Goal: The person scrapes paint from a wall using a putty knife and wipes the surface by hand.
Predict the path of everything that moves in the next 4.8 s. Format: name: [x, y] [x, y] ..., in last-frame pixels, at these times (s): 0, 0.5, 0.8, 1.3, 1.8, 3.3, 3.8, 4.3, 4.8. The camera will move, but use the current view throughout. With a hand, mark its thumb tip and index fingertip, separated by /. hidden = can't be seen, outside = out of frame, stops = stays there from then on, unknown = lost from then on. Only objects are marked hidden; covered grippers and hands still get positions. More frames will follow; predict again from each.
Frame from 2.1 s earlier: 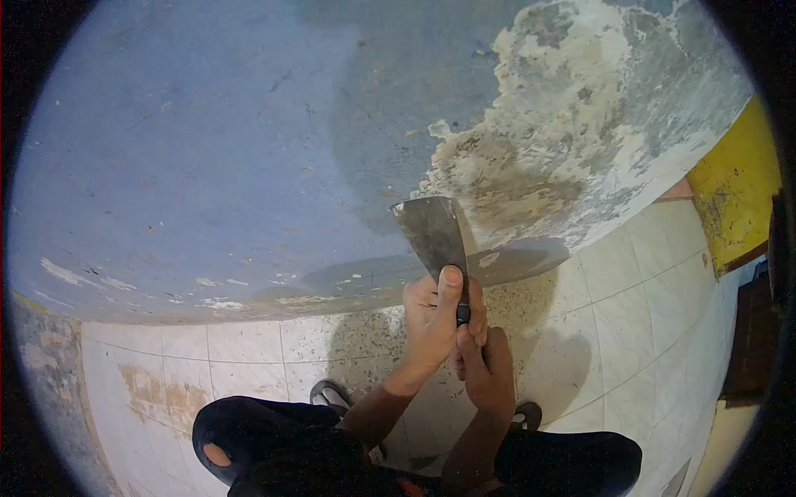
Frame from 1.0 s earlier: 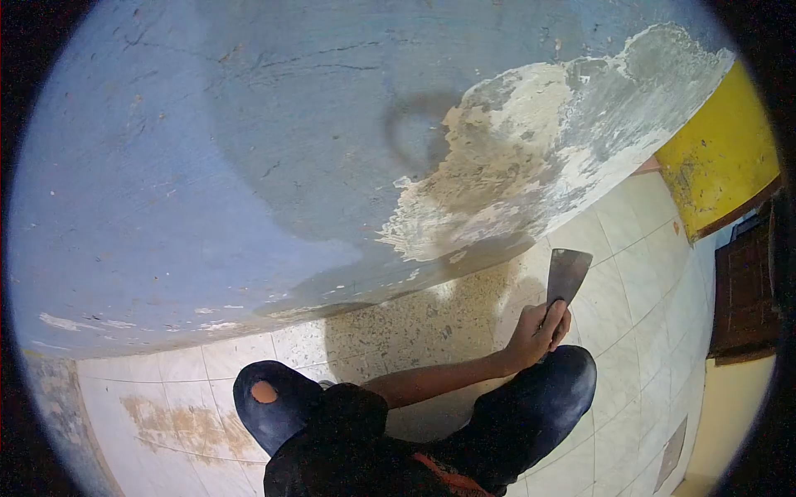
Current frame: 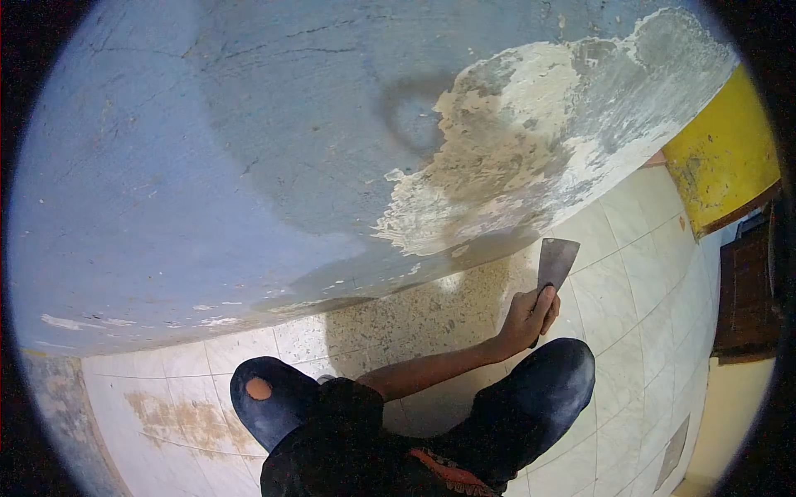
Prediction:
metal putty knife with black handle: [552, 273] [552, 275] [550, 273] [524, 269] [468, 239] [358, 252] [436, 274] [433, 276] [429, 273]
left hand: [549, 287]/[547, 322] [550, 289]/[546, 321] [547, 285]/[544, 318] [522, 280]/[532, 310] [460, 262]/[504, 277] [363, 278]/[406, 303] [439, 289]/[464, 318] [437, 285]/[453, 316] [436, 282]/[450, 313]
right hand: [513, 423]/[508, 423] [514, 424]/[508, 424] [514, 425]/[508, 425] [544, 432]/[540, 431] [494, 312]/[491, 323] [394, 312]/[393, 301] [452, 315]/[445, 316] [442, 314]/[437, 320] [439, 311]/[435, 315]

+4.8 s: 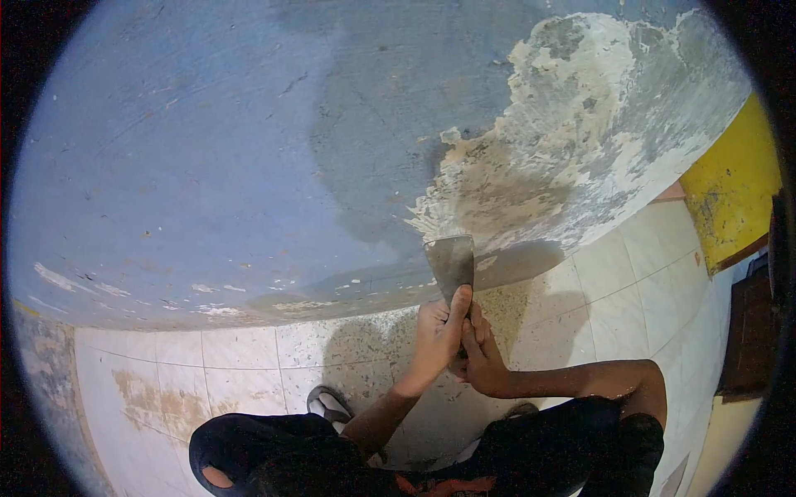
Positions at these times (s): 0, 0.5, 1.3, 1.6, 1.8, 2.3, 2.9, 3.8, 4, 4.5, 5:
metal putty knife with black handle: [455, 280] [356, 224] [464, 274] [427, 260] [456, 270] [473, 278] [465, 275] [388, 233] [452, 258] [457, 270] [450, 259]
left hand: [465, 287]/[476, 324] [370, 239]/[421, 287] [471, 284]/[495, 308] [437, 280]/[469, 303] [446, 278]/[474, 276] [472, 270]/[509, 281] [471, 278]/[494, 298] [395, 243]/[445, 262] [456, 265]/[481, 284] [463, 270]/[482, 296] [454, 259]/[482, 292]
right hand: [461, 323]/[455, 329] [399, 309]/[388, 281] [476, 320]/[462, 305] [449, 317]/[432, 310] [462, 317]/[450, 319] [487, 341]/[488, 369] [474, 332]/[472, 363] [425, 315]/[428, 335] [466, 326]/[467, 349] [460, 331]/[461, 357] [466, 321]/[471, 347]

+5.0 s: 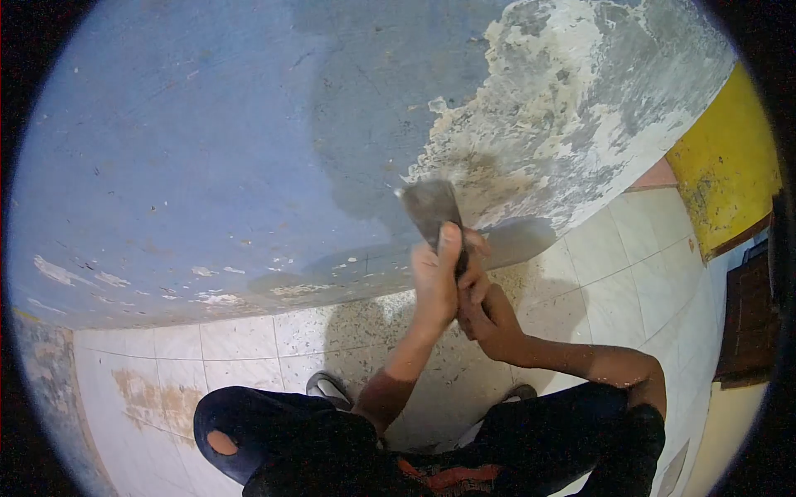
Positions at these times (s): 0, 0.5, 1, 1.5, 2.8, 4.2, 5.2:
metal putty knife with black handle: [442, 230] [452, 251] [452, 244] [456, 247] [443, 245] [458, 242] [417, 226]
left hand: [445, 225]/[474, 259] [460, 243]/[474, 277] [461, 237]/[471, 277] [461, 237]/[468, 277] [458, 229]/[464, 266] [467, 237]/[483, 253] [417, 217]/[447, 225]
right hand: [460, 292]/[466, 318] [463, 305]/[464, 329] [461, 303]/[458, 322] [463, 310]/[458, 323] [449, 305]/[446, 310] [477, 300]/[478, 316] [449, 282]/[452, 300]

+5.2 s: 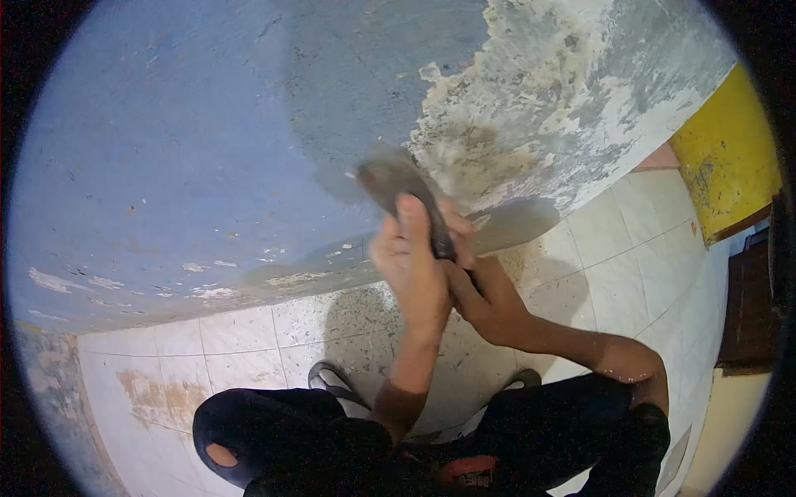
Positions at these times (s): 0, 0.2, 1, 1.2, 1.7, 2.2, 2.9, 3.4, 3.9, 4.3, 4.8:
metal putty knife with black handle: [413, 209] [393, 197] [422, 218] [430, 213] [455, 227] [444, 229] [330, 162] [459, 226] [383, 191] [441, 221] [450, 225]
left hand: [412, 199]/[446, 207] [393, 197]/[430, 205] [421, 209]/[460, 227] [426, 208]/[461, 227] [451, 225]/[477, 243] [443, 220]/[466, 247] [305, 154]/[379, 169] [453, 215]/[485, 235] [372, 188]/[431, 197] [426, 203]/[474, 233] [439, 219]/[469, 256]
right hand: [449, 268]/[453, 286] [437, 267]/[445, 280] [439, 287]/[445, 312] [450, 288]/[454, 311] [473, 294]/[476, 316] [461, 296]/[462, 318] [388, 263]/[387, 274] [479, 284]/[479, 316] [421, 274]/[426, 297] [478, 281]/[468, 327] [473, 294]/[474, 320]

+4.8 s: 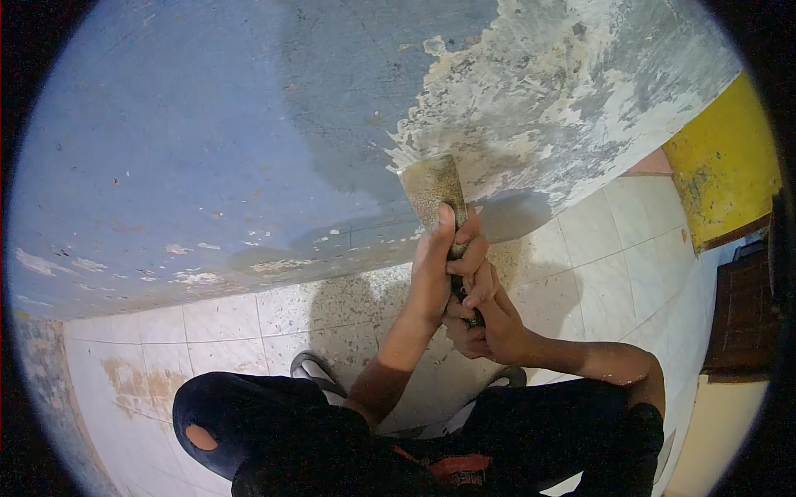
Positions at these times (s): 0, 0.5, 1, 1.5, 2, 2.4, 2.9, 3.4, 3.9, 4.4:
metal putty knife with black handle: [444, 211] [433, 212] [382, 167] [421, 206] [435, 218] [432, 220] [285, 150] [519, 345] [515, 411] [510, 444]
left hand: [433, 204]/[462, 244] [428, 204]/[447, 249] [385, 157]/[416, 205] [414, 195]/[437, 239] [434, 208]/[448, 251] [429, 210]/[440, 255] [270, 149]/[326, 185] [522, 352]/[534, 338] [512, 362]/[517, 359] [486, 318]/[504, 301]
right hand: [464, 284]/[464, 312] [438, 292]/[431, 314] [410, 258]/[415, 281] [439, 276]/[441, 301] [444, 285]/[451, 312] [437, 290]/[444, 311] [369, 252]/[358, 241] [471, 317]/[462, 296] [544, 430]/[553, 423] [541, 428]/[558, 426]

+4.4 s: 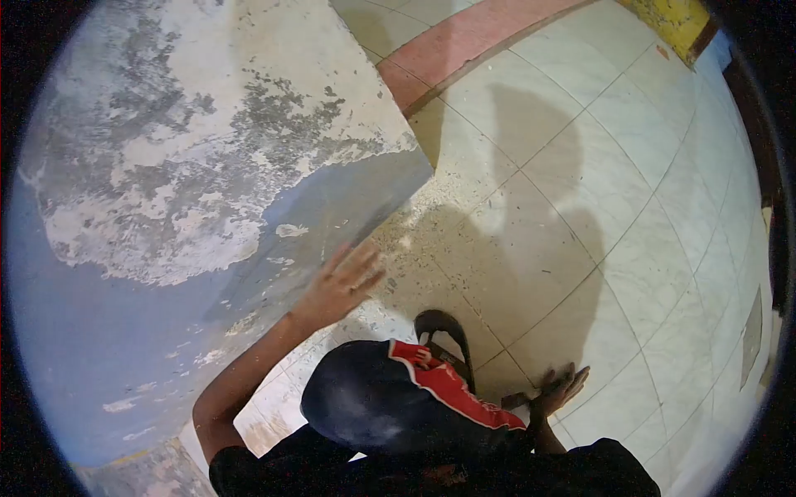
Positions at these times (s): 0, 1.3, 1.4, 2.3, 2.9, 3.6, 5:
metal putty knife with black handle: [519, 400] [522, 396] [526, 393] [536, 390] [543, 387] [140, 229] [177, 318]
left hand: [370, 304]/[383, 278] [307, 271]/[318, 244] [290, 271]/[304, 242] [200, 311]/[182, 298] [351, 309]/[357, 289] [169, 309]/[200, 267] [173, 319]/[190, 338]
right hand: [556, 371]/[575, 365] [555, 371]/[571, 367] [555, 370]/[571, 367] [543, 366]/[559, 359] [548, 382]/[561, 378] [170, 260]/[202, 254] [193, 353]/[203, 374]

